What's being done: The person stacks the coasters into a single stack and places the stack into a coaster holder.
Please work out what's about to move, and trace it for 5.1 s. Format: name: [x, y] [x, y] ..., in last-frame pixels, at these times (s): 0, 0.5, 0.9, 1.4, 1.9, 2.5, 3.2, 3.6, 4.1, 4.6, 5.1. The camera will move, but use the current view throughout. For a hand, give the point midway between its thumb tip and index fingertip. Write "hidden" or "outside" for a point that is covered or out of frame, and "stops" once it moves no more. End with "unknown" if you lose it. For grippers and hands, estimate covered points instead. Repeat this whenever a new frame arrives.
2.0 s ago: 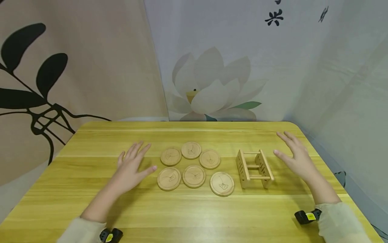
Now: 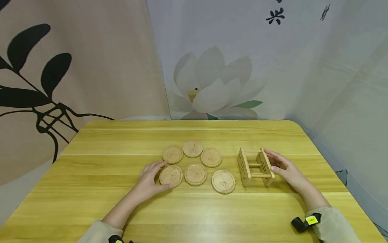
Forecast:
round wooden coaster: [171, 176] [171, 177] [171, 176] [170, 176] [169, 176] [173, 175] [185, 174] [189, 174] [194, 173] stops
left hand: [167, 173] [169, 174] [169, 176] [169, 176] [168, 175] [172, 174] [183, 173] [188, 173] [192, 173] stops

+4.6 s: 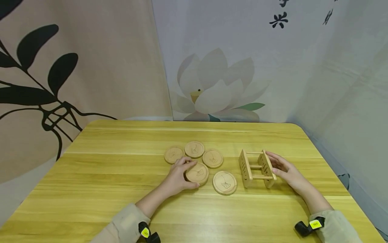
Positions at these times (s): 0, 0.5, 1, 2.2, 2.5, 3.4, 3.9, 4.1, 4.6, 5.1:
left hand: [195, 172] [195, 173] [195, 173] [179, 157] [176, 154] [172, 153] stops

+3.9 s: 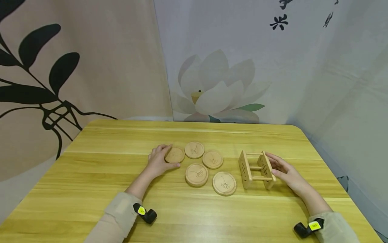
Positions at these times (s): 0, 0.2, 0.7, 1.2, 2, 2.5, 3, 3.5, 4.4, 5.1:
round wooden coaster: [175, 155] [175, 155] [174, 156] [174, 156] [174, 157] [177, 159] [180, 161] [186, 164] [194, 169] [196, 171]
left hand: [173, 154] [173, 155] [172, 154] [172, 155] [173, 155] [175, 158] [178, 160] [184, 164] [192, 169] [194, 171]

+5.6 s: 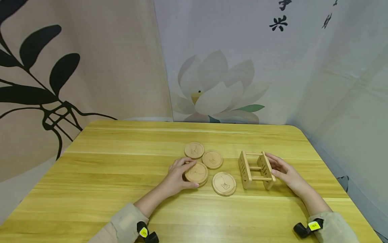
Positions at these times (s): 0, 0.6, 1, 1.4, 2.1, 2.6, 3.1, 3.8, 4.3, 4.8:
left hand: [194, 172] [194, 172] [197, 172] [202, 174] [218, 181] [222, 185] [224, 186] [225, 186] [226, 184] [226, 182]

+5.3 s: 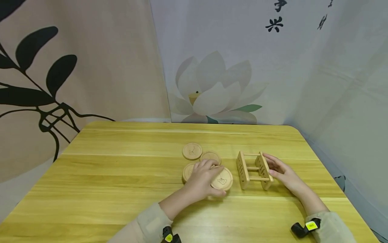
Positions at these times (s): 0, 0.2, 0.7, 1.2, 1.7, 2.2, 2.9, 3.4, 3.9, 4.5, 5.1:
round wooden coaster: [221, 179] [218, 177] [207, 174] [198, 172] [195, 171] stops
left hand: [221, 180] [218, 178] [208, 174] [199, 172] [195, 171] [194, 171] [194, 169] [190, 158] [185, 149] stops

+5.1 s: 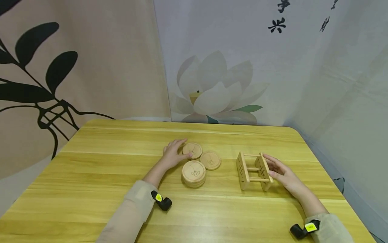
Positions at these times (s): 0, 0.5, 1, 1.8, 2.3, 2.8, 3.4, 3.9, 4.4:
round wooden coaster: [192, 151] [192, 150] [192, 150] [190, 149] [190, 147] [189, 147] [189, 151] [191, 160] [193, 166]
left hand: [186, 146] [188, 149] [188, 150] [186, 148] [186, 146] [184, 145] [185, 151] [186, 159] [188, 165]

